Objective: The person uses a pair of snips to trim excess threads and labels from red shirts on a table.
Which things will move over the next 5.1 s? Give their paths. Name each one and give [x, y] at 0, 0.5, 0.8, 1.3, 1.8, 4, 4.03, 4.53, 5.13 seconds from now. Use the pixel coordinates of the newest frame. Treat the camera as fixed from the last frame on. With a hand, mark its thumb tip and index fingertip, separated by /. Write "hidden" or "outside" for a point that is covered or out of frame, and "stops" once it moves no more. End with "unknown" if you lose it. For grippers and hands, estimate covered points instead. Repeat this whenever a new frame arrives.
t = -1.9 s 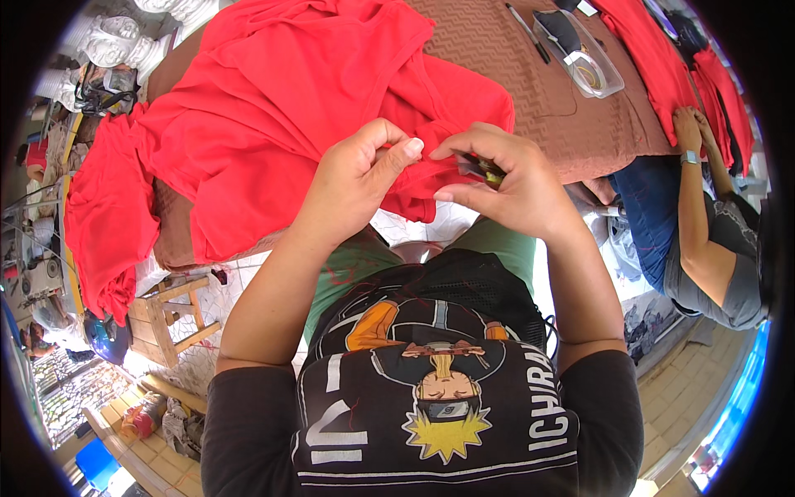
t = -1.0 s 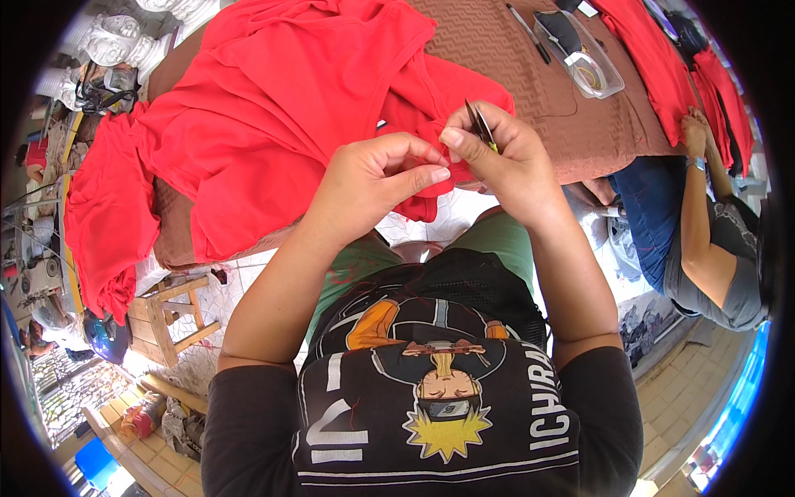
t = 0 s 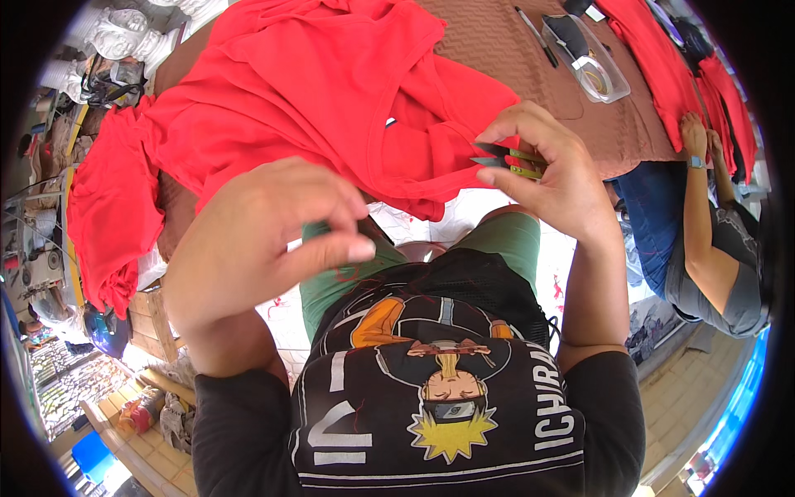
yellow and black thread snips: [511, 160] [495, 162] [491, 161] [474, 167] [464, 175] [524, 140] [524, 140] [521, 140] [483, 203]
left hand: [354, 258]/[353, 226] [428, 189]/[431, 163] [420, 163]/[422, 160] [420, 150]/[421, 154] [425, 157]/[424, 162] [356, 275]/[351, 265] [349, 283]/[345, 272] [372, 246]/[368, 236] outside
right hand: [487, 178]/[487, 144] [466, 176]/[459, 158] [462, 175]/[457, 159] [459, 181]/[462, 159] [450, 185]/[458, 169] [487, 135]/[485, 132] [486, 135]/[485, 132] [487, 138]/[485, 134] [466, 217]/[459, 203]

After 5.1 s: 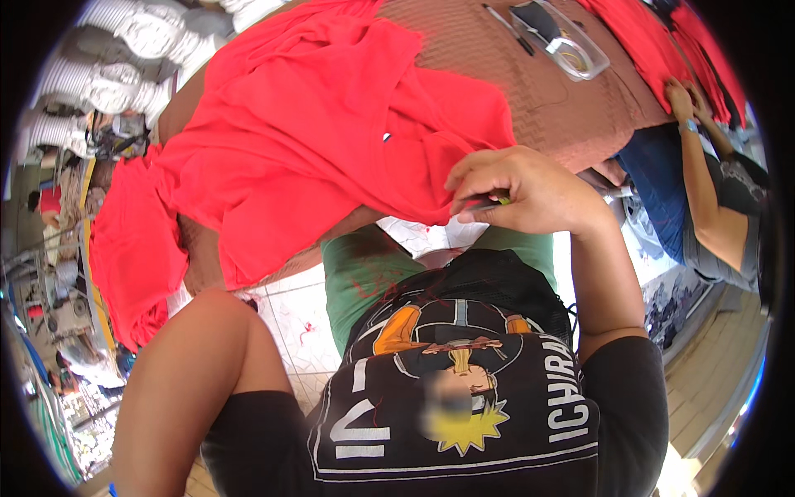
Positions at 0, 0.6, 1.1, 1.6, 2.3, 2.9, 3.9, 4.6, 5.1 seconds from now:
yellow and black thread snips: [488, 201] [583, 227] [575, 317] [573, 314] [578, 313] [579, 310] [577, 316] [632, 250] [534, 131]
left hand: outside [475, 280]/[477, 248] [496, 313]/[517, 268] [489, 245]/[476, 248] [488, 258]/[476, 257] [496, 247]/[484, 244] [493, 336]/[528, 280] outside [602, 347]/[633, 321]
right hand: [474, 217]/[465, 205] [570, 230]/[567, 214] [557, 340]/[548, 316] [555, 342]/[548, 321] [557, 337]/[550, 313] [561, 331]/[557, 308] [554, 348]/[551, 313] [610, 269]/[614, 240] [526, 150]/[523, 136]

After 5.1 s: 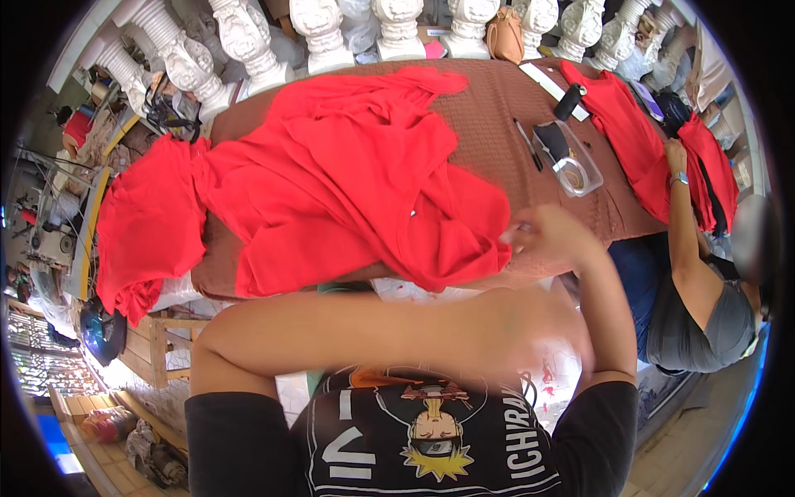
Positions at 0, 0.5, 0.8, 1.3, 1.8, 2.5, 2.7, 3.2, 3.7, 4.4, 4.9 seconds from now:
red shirt with logo patch: [373, 193] [421, 192] [428, 170] [451, 163] [493, 167] [404, 187] [408, 186] [406, 189] [408, 186] [404, 197] [402, 188]
yellow and black thread snips: [524, 231] [590, 166] [600, 105] [703, 118] [721, 146] [589, 240] [565, 222] [500, 237] [500, 235] [496, 241] [467, 231]
left hand: [551, 384]/[577, 366] [425, 86]/[429, 87] [476, 100]/[505, 99] [397, 72]/[394, 65] [377, 123]/[393, 113] [325, 282]/[315, 240] [385, 244]/[393, 217] [454, 241]/[462, 224] [450, 222]/[447, 219] [419, 267]/[417, 260] [429, 220]/[429, 220]
right hand: [514, 246]/[514, 234] [566, 183]/[575, 184] [568, 112]/[571, 106] [672, 98]/[670, 91] [693, 120]/[696, 101] [579, 248]/[569, 238] [548, 229]/[540, 216] [482, 241]/[488, 225] [481, 235]/[484, 223] [477, 247]/[485, 221] [453, 241]/[455, 225]

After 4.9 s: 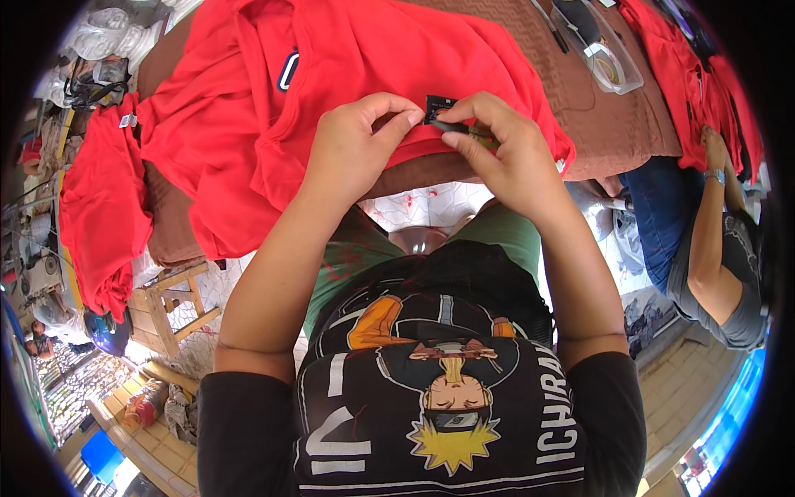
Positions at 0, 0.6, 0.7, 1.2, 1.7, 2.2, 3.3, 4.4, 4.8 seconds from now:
red shirt with logo patch: [358, 77] [365, 68] [365, 68] [369, 73] [386, 93] [372, 90] [400, 83] [351, 73] [350, 68]
yellow and black thread snips: [467, 129] [470, 134] [499, 120] [591, 159] [596, 130] [562, 133] [562, 106] [473, 117] [473, 117]
left hand: [409, 117]/[409, 116] [427, 150]/[418, 167] [390, 147]/[387, 180] [402, 143]/[408, 124] [375, 85]/[366, 80] [478, 119]/[473, 107] [399, 99]/[391, 82] [427, 92]/[420, 88] [426, 85]/[418, 81]
right hand: [447, 145]/[449, 122] [458, 144]/[459, 125] [490, 135]/[492, 111] [570, 186]/[568, 141] [564, 133]/[562, 129] [535, 131]/[540, 132] [543, 107]/[552, 82] [458, 121]/[457, 104] [456, 120]/[454, 105]

